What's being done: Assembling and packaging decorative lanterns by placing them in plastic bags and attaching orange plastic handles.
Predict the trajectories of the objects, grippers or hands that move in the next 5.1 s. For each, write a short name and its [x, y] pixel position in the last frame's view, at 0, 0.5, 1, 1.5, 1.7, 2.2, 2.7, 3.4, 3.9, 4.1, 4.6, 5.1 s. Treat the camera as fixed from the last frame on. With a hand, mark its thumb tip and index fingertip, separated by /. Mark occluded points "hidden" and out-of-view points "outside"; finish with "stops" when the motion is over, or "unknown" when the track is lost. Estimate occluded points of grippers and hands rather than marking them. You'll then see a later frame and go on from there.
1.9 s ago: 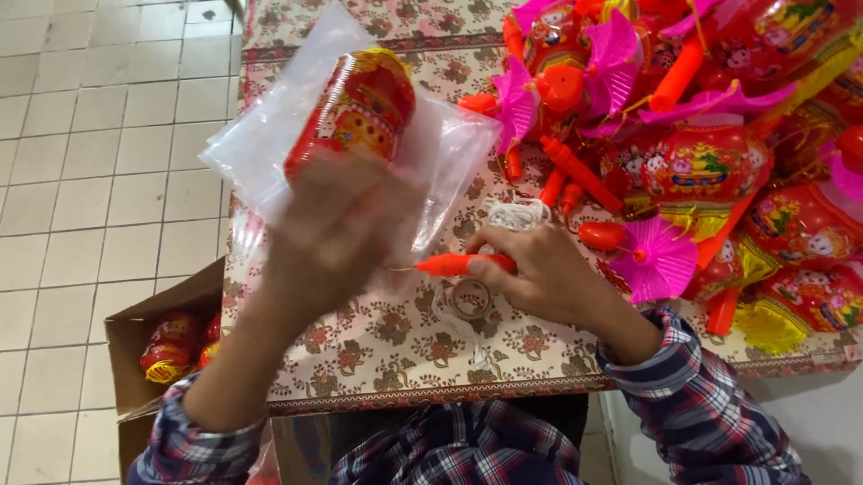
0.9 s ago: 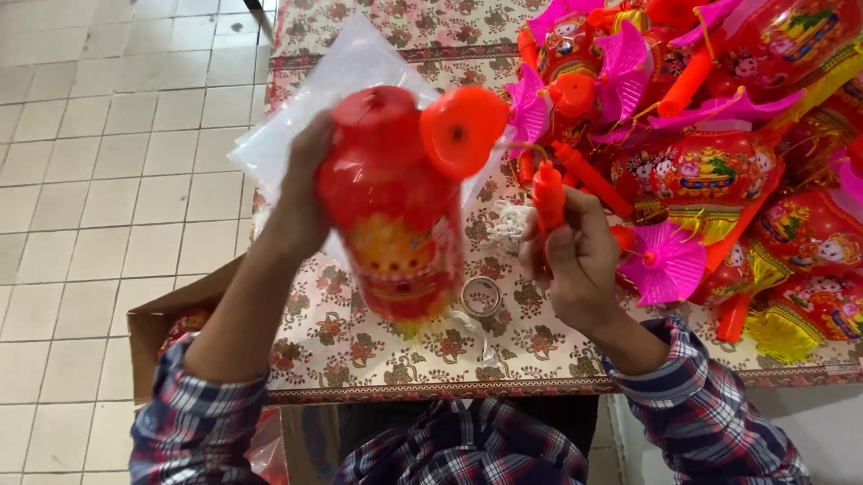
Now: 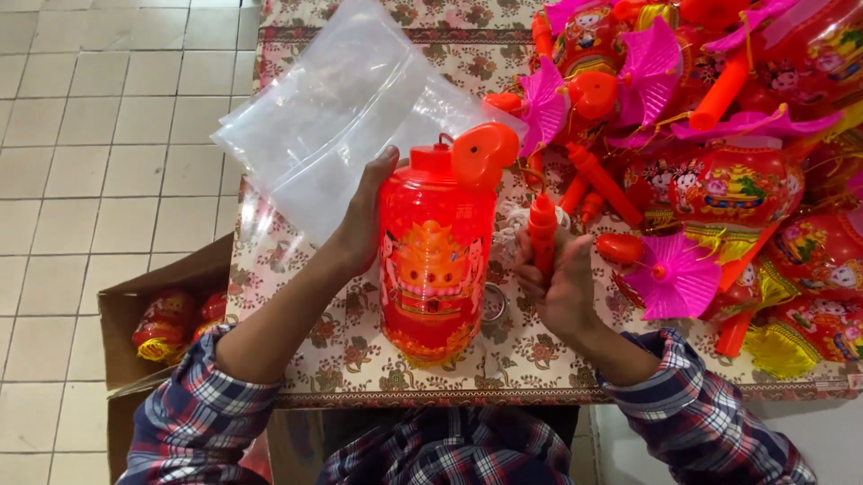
red printed cylindrical lantern: [434, 256] [436, 253] [412, 250] [351, 108] [381, 104] [335, 100] stops
orange plastic handle tube: [542, 240] [551, 235] [551, 212] [557, 190] [546, 222] [508, 243] [490, 248] [479, 245] [486, 245] stops
left hand: [390, 148]/[436, 170] [393, 149]/[433, 169] [383, 131]/[423, 156] [430, 201]/[402, 102] [404, 211]/[429, 136] [480, 262]/[482, 203] [477, 258]/[464, 239] [469, 251]/[458, 230] [472, 247]/[467, 226] [469, 248]/[458, 229] [471, 252]/[449, 230] [468, 247]/[457, 227]
right hand: [597, 240]/[524, 258] [606, 237]/[533, 258] [560, 220]/[530, 247] [579, 198]/[548, 209] [552, 220]/[541, 231] [500, 247]/[507, 233] [487, 260]/[492, 238] [479, 255]/[482, 231] [485, 259]/[490, 231] [484, 257]/[484, 229] [485, 257]/[492, 231] [487, 256]/[494, 234]

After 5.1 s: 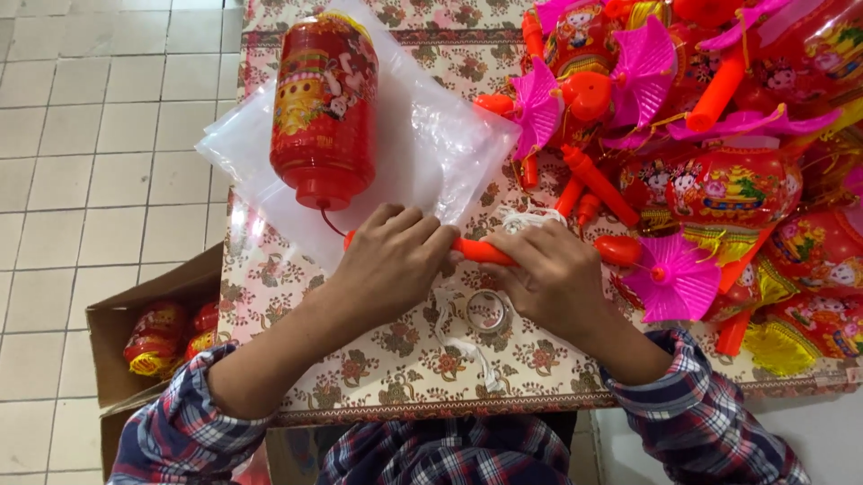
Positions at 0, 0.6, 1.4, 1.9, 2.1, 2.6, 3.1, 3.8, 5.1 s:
orange plastic handle tube: [483, 252] [473, 254] [490, 257] [477, 258] [496, 248] [495, 276] [486, 253] [437, 206] [480, 245]
blue and white battery: hidden hidden hidden hidden [475, 242] [512, 279] [541, 269] hidden [469, 299]
left hand: [464, 256]/[452, 235] [456, 254]/[443, 241] [450, 265]/[432, 265] [464, 266]/[456, 246] [451, 256]/[445, 239] [486, 300]/[487, 256] [469, 256]/[468, 239] [448, 227]/[424, 236] [464, 252]/[459, 228]
right hand: [484, 263]/[490, 240] [478, 267]/[478, 240] [486, 260]/[470, 249] [478, 270]/[481, 244] [488, 261]/[496, 236] [486, 291]/[499, 256] [565, 284]/[555, 255] [460, 340]/[462, 327] [499, 268]/[478, 244]

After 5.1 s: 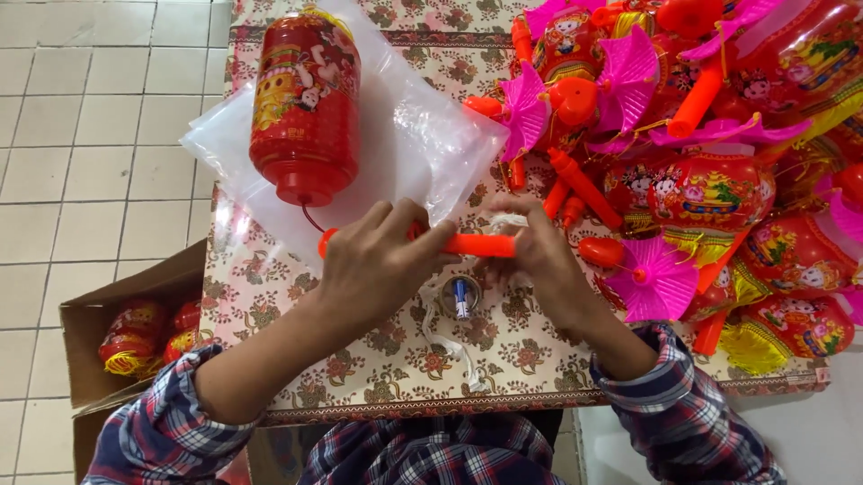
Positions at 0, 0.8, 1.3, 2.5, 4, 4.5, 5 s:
orange plastic handle tube: [469, 245] [474, 233] [419, 170] [505, 230] [493, 254] [491, 260] [509, 234]
blue and white battery: hidden [534, 235] [480, 283] [463, 294] stops
left hand: [454, 252]/[449, 229] [438, 229]/[441, 219] [424, 212]/[414, 207] [457, 255]/[457, 218] [457, 256]/[473, 241] [465, 260]/[471, 246] [452, 243]/[454, 224]
right hand: [488, 268]/[467, 244] [544, 201]/[515, 226] [484, 294]/[466, 278] [500, 234]/[498, 207] [511, 248]/[498, 240] [502, 255]/[496, 239] [531, 237]/[536, 211]

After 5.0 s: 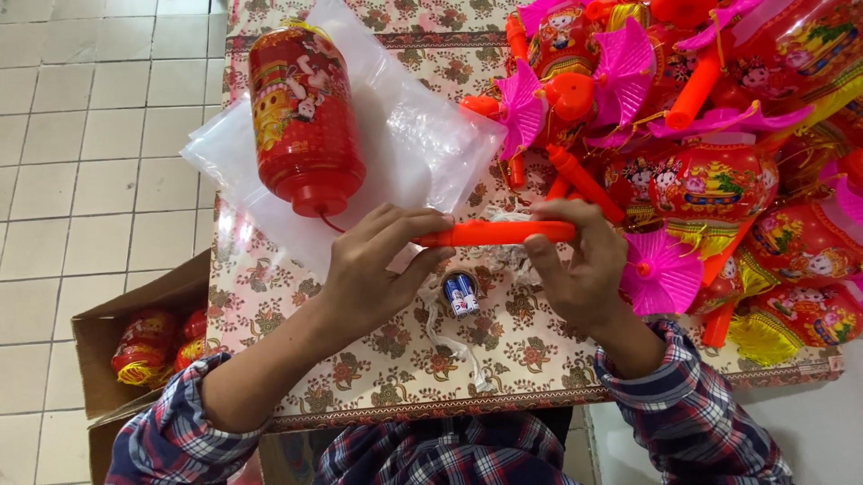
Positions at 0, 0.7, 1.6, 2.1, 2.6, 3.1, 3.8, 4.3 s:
red printed cylindrical lantern: [305, 119] [305, 119] [305, 119] [320, 117] [367, 183] [364, 194] [369, 209] [343, 186]
orange plastic handle tube: [510, 233] [498, 234] [501, 245] [550, 216] [497, 193] [428, 221] stops
white stringy rag: [512, 253] [512, 253] [512, 253] [512, 253] [512, 253] [504, 254] [454, 243] [314, 291]
left hand: [453, 244]/[454, 225] [448, 239]/[449, 221] [344, 198]/[375, 169] [304, 197]/[275, 52] [278, 107]/[398, 132] [294, 121]/[387, 144] [313, 145]/[386, 156] [311, 171]/[356, 144]
right hand: [532, 235]/[536, 209] [562, 218]/[530, 248] [531, 226]/[518, 263] [572, 196]/[535, 235] [494, 196]/[490, 189] [514, 225]/[508, 215] [507, 214]/[502, 218] [350, 253]/[329, 179]

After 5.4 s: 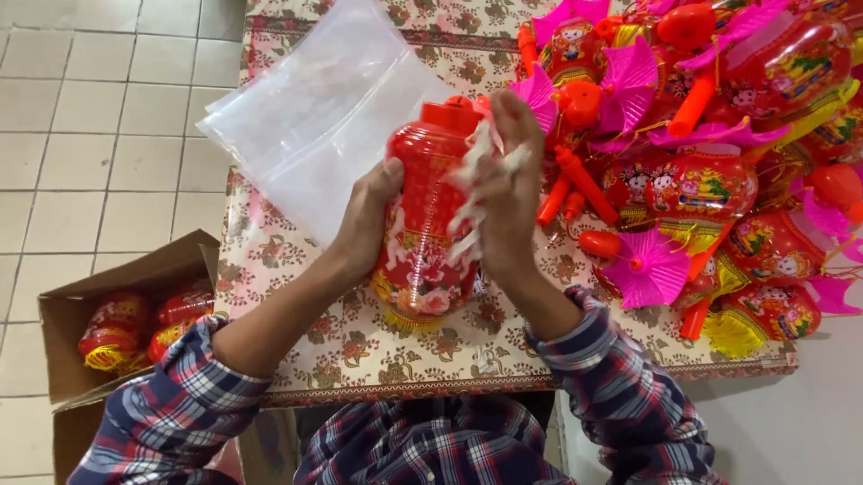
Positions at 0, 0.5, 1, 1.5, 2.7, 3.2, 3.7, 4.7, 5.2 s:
red printed cylindrical lantern: [429, 218] [408, 194] [450, 199] [413, 194] [443, 236] [449, 206] [423, 164] [421, 198] [439, 230]
white stringy rag: [477, 182] [435, 264] [523, 175] [443, 243] [480, 197] [509, 198] [423, 280] [439, 263] [534, 185]
left hand: [394, 159]/[426, 179] [349, 123]/[417, 152] [404, 169]/[445, 171] [377, 137]/[437, 166] [457, 210]/[427, 188] [398, 152]/[458, 205] [393, 145]/[428, 155] [390, 148]/[425, 176] [406, 164]/[456, 207]
right hand: [482, 151]/[503, 96] [431, 281]/[414, 184] [540, 150]/[549, 94] [440, 215]/[414, 165] [488, 160]/[499, 90] [498, 193]/[507, 99] [389, 250]/[446, 166] [413, 254]/[457, 164] [548, 153]/[559, 85]

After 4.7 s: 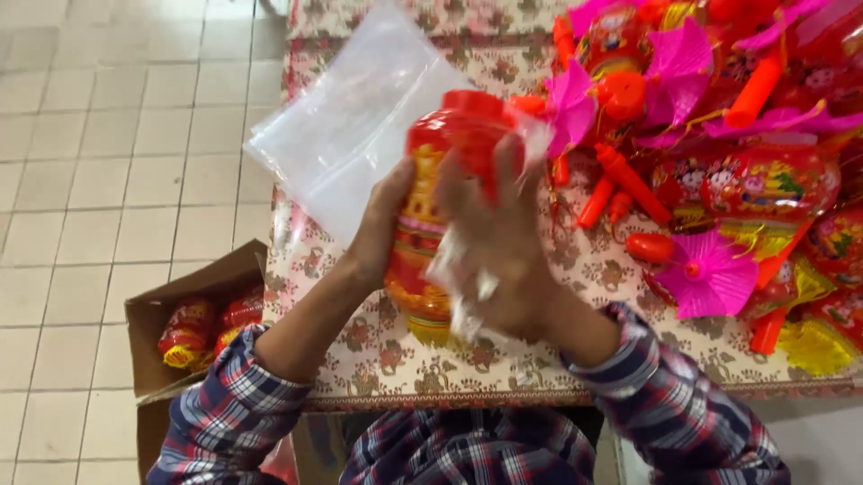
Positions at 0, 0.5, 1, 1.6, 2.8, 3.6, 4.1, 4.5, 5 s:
red printed cylindrical lantern: [445, 209] [464, 242] [448, 203] [444, 178] [454, 189] [445, 189] [445, 192] [444, 200] [384, 176]
orange plastic handle tube: [0, 0] [0, 0] [0, 0] [0, 0] [0, 0] [0, 0] [0, 0] [524, 216] [467, 229]
white stringy rag: [458, 280] [558, 195] [499, 284] [491, 228] [524, 203] [570, 166] [569, 226] [581, 234] [597, 246]
left hand: [413, 161]/[451, 185] [429, 175]/[484, 216] [399, 150]/[478, 176] [425, 174]/[456, 161] [455, 215]/[476, 182] [429, 203]/[434, 134] [425, 219]/[437, 123] [413, 241]/[438, 130] [332, 176]/[408, 133]
right hand: [437, 267]/[477, 175] [576, 159]/[588, 83] [543, 157]/[474, 177] [499, 209]/[495, 127] [466, 218]/[549, 93] [576, 130]/[568, 146] [550, 244]/[559, 198] [505, 215]/[520, 207] [464, 199]/[470, 141]

